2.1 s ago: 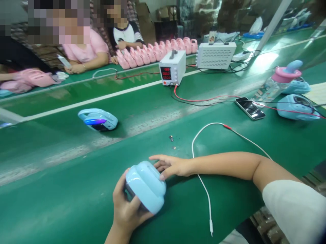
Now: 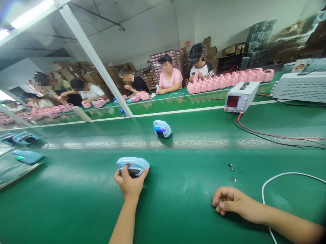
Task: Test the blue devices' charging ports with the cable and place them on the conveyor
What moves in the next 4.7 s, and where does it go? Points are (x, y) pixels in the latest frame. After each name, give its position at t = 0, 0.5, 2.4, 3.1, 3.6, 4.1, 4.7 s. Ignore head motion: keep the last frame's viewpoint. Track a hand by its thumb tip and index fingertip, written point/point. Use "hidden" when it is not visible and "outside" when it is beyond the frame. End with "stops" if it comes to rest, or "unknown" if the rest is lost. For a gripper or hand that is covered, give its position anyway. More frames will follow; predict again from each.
light blue portable speaker: (133, 167) (133, 167) hidden (152, 193) (169, 188) (179, 191) (181, 190)
right hand: (218, 205)/(216, 205) (218, 205)/(216, 206) outside outside (204, 210)/(195, 187) (186, 188)/(176, 172) (185, 188)/(179, 168)

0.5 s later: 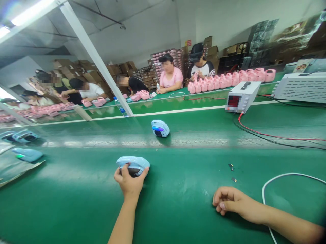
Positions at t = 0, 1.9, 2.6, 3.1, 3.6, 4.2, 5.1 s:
light blue portable speaker: (133, 166) hidden (152, 192) (169, 187) (180, 190) (181, 190) (179, 185)
right hand: (218, 205)/(216, 205) outside outside (204, 209)/(195, 186) (186, 187)/(177, 172) (186, 187)/(179, 167) (186, 184)/(179, 164)

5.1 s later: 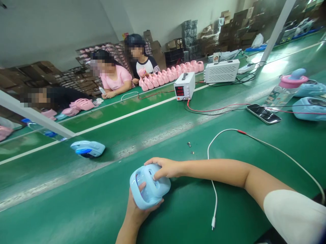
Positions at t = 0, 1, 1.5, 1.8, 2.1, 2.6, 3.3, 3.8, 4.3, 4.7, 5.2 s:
light blue portable speaker: (150, 185) (147, 179) (146, 178) (146, 179) (145, 178) (145, 176) (145, 177) (145, 174) stops
tiny USB test plug: hidden (155, 163) (157, 167) (157, 169) (156, 166) (172, 163) (192, 159) stops
left hand: (157, 199)/(145, 182) (155, 190)/(144, 179) (155, 189)/(142, 177) (155, 189)/(142, 177) (155, 188)/(141, 175) (154, 187)/(141, 175) (154, 186)/(141, 175) (154, 183)/(139, 174) (156, 182)/(142, 168) (157, 182)/(142, 169) (157, 182)/(141, 171)
right hand: (153, 181)/(144, 166) (155, 162)/(156, 162) (155, 165)/(158, 163) (155, 167)/(156, 166) (155, 164)/(156, 164) (182, 149)/(177, 151) (185, 143)/(184, 140) (185, 186)/(185, 181) (181, 193)/(181, 189) (188, 196)/(184, 188) (186, 191)/(183, 188)

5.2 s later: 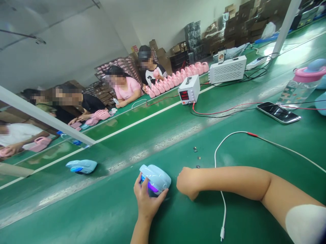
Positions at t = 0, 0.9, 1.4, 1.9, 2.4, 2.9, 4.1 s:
light blue portable speaker: (155, 179) (155, 179) (155, 180) (156, 180) (156, 181) (156, 180) (150, 137)
left hand: (165, 187)/(150, 176) (164, 188)/(150, 178) (164, 188)/(149, 178) (165, 190)/(151, 179) (167, 192)/(151, 180) (169, 193)/(152, 180) (156, 137)/(148, 134)
right hand: (193, 198)/(190, 194) (193, 199)/(190, 192) (191, 200)/(190, 191) (191, 199)/(191, 190) (192, 199)/(191, 190) (194, 198)/(192, 191) (196, 208)/(181, 200)

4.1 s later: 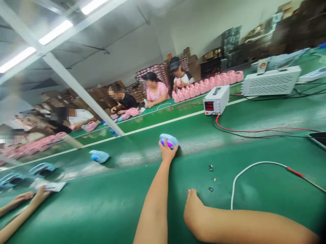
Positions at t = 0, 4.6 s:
light blue portable speaker: (169, 141) (155, 153)
white charging cable with red tape: (268, 162) (261, 169)
left hand: (174, 142)/(167, 138) outside
right hand: (201, 232)/(187, 216) outside

